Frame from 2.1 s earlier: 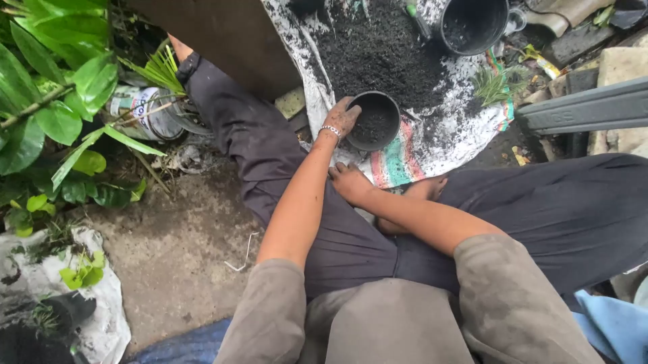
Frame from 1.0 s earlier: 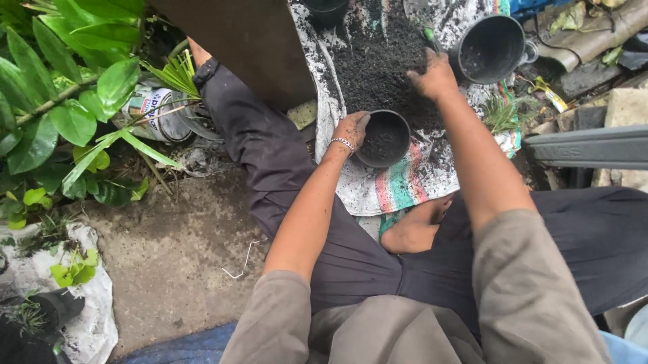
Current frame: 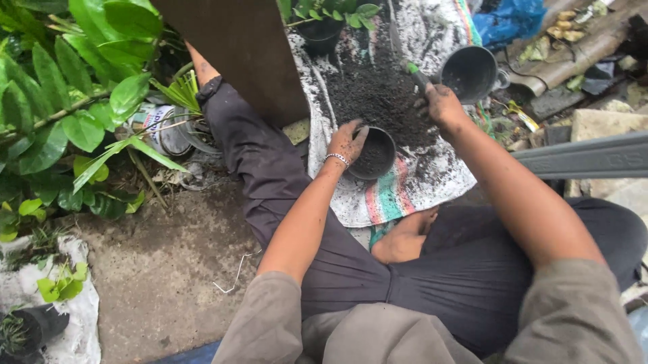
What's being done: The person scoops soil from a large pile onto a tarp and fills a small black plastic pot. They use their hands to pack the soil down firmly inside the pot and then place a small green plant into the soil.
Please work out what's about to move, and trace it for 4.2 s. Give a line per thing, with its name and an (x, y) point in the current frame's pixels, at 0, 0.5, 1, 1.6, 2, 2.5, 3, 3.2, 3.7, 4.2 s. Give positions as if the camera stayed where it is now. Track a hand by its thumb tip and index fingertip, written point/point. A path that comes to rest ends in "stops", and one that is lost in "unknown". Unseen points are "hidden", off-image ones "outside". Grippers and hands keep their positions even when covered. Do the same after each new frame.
garden trowel with green and black handle: (412, 70) (363, 116) (381, 133) (391, 150) (386, 152) (379, 148) (382, 152) (390, 147) (394, 146) (386, 131)
left hand: (366, 127)/(360, 122) (379, 128)/(370, 124) (372, 153)/(382, 146) (357, 140)/(351, 127) (353, 152)/(348, 148) (371, 135)/(371, 125) (360, 135)/(364, 131) stops
right hand: (427, 84)/(421, 92) (378, 154)/(384, 138) (402, 128)/(414, 99) (390, 157)/(389, 137) (389, 164)/(387, 139) (385, 154)/(383, 139) (387, 146)/(388, 142) (393, 139)/(394, 138) (398, 153)/(400, 135) (389, 139)/(392, 126)

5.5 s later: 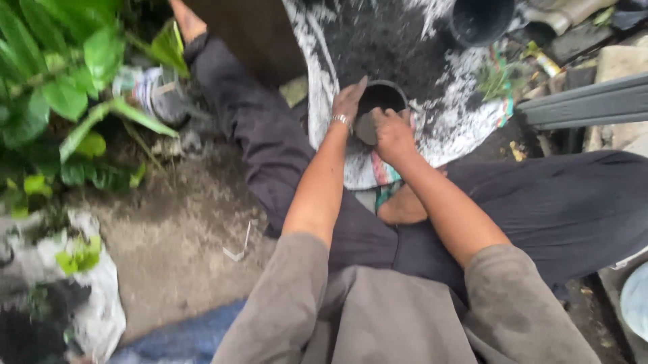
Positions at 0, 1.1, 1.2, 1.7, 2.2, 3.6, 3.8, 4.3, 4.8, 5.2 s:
garden trowel with green and black handle: (369, 128) (402, 98) (413, 101) (411, 97) (407, 97) (399, 109) (391, 110) (394, 112) (392, 108) (375, 118)
left hand: (361, 79)/(360, 81) (372, 86)/(367, 86) (374, 88)/(371, 87) (371, 92)/(367, 91) (373, 86)/(369, 85) (378, 84)/(373, 83) (374, 88)/(373, 83) (372, 93)/(376, 86) (367, 93)/(367, 88) (365, 87)/(367, 84)
right hand: (377, 138)/(375, 120) (402, 112)/(406, 90) (409, 105)/(418, 93) (408, 95)/(414, 91) (405, 93)/(411, 93) (401, 124)/(403, 96) (397, 114)/(397, 101) (388, 109)/(394, 104) (390, 113)/(394, 93) (388, 117)/(379, 97)

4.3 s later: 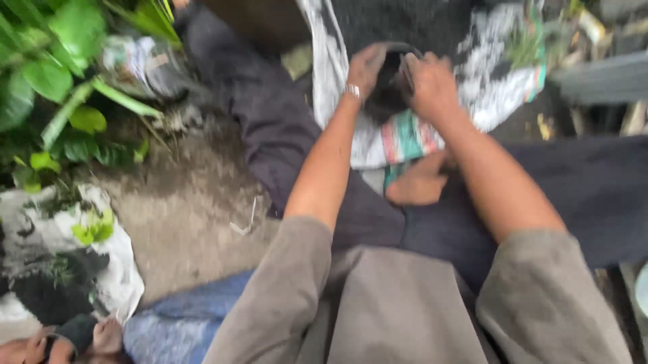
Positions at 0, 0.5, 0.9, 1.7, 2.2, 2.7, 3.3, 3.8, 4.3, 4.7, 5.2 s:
garden trowel with green and black handle: (407, 77) (405, 72) (386, 83) (395, 75) (405, 78) (429, 49) (406, 64) (409, 70) (403, 66) (384, 66) (380, 79)
left hand: (383, 54)/(389, 46) (379, 54)/(378, 48) (377, 46)/(380, 43) (376, 39)/(375, 37) (384, 44)/(382, 41) (391, 48)/(390, 43) (387, 52)/(390, 47) (389, 46)/(392, 40) (354, 45)/(387, 45) (356, 39)/(383, 46) (381, 53)/(382, 55)
right hand: (400, 73)/(408, 68) (402, 77)/(409, 54) (400, 82)/(391, 58) (402, 74)/(403, 59) (408, 73)/(411, 65) (429, 57)/(440, 37) (414, 73)/(417, 48) (409, 69)/(420, 48) (400, 54)/(405, 54) (394, 77)/(391, 62) (395, 84)/(388, 75)

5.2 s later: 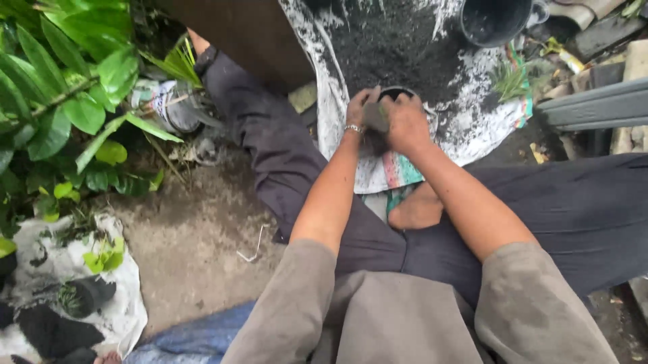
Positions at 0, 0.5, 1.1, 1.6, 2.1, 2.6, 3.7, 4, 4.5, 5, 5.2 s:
small black plastic pot: (387, 118) (382, 116) (388, 114) (386, 116) (391, 115) (395, 114) (397, 108) (400, 112) (396, 113) (399, 100) (392, 105)
garden trowel with green and black handle: (378, 114) (387, 103) (406, 109) (394, 104) (415, 95) (410, 91) (500, 65) (475, 101) (483, 103) stops
left hand: (378, 92)/(379, 93) (382, 85)/(378, 85) (378, 89)/(382, 85) (379, 86)/(387, 85) (380, 87)/(388, 87) (381, 91)/(387, 88) (430, 126)/(413, 110) (426, 149)/(404, 114) (403, 149)/(401, 120) (396, 99)/(394, 72) (385, 101)/(391, 98)
right hand: (392, 119)/(385, 111) (405, 106)/(399, 83) (404, 101)/(407, 102) (403, 111)/(402, 98) (423, 114)/(428, 81) (419, 109)/(422, 81) (501, 59)/(498, 75) (482, 109)/(486, 112) (431, 88)/(448, 65) (389, 85)/(398, 44) (388, 84)/(397, 53)

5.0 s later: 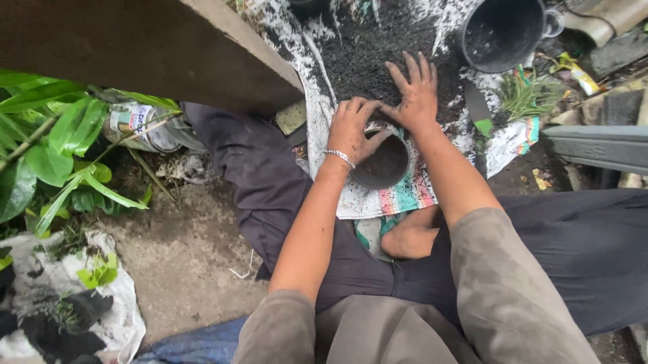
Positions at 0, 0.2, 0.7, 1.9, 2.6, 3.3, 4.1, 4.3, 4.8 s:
small black plastic pot: (380, 159) (376, 149) (376, 147) (379, 200) stops
left hand: (384, 132)/(381, 104) (373, 128)/(380, 124) (353, 124)/(354, 117) (350, 110)/(376, 97) (358, 117)/(372, 96) (363, 122)/(371, 107) (379, 117)/(382, 106) (389, 106)/(381, 98) (387, 125)/(382, 115)
right hand: (379, 107)/(388, 63) (379, 104)/(387, 71) (397, 100)/(407, 85) (381, 129)/(378, 118) (399, 132)/(381, 123) (403, 128)/(393, 120) (397, 133)/(384, 118) (400, 133)/(386, 118) (406, 122)/(390, 109)

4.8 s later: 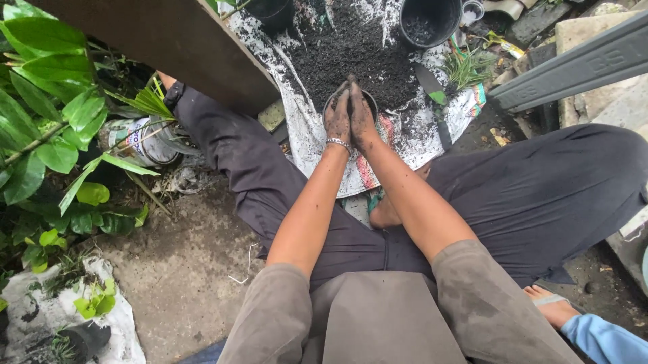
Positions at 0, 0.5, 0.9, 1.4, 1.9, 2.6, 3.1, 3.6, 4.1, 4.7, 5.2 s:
small black plastic pot: (350, 113) (350, 113) (350, 113) (350, 113) (350, 113) (340, 105) (344, 109) (348, 119) (360, 117) stops
left hand: (353, 93)/(349, 92) (348, 92)/(345, 86) (336, 89)/(339, 87) (337, 92)/(341, 89) (327, 94)/(326, 88) (328, 110)/(328, 105) (327, 109)/(326, 103) (329, 108)/(330, 110) (356, 97)/(346, 68) (343, 82)/(358, 73) (347, 84)/(354, 68)
right hand: (367, 79)/(353, 73) (365, 82)/(351, 78) (358, 83)/(351, 78) (354, 78)/(345, 79) (380, 85)/(382, 81) (329, 79)/(317, 40) (344, 92)/(340, 68) (365, 64)/(373, 56) (360, 73)/(374, 72) (358, 87)/(369, 90) (359, 91)/(371, 96)

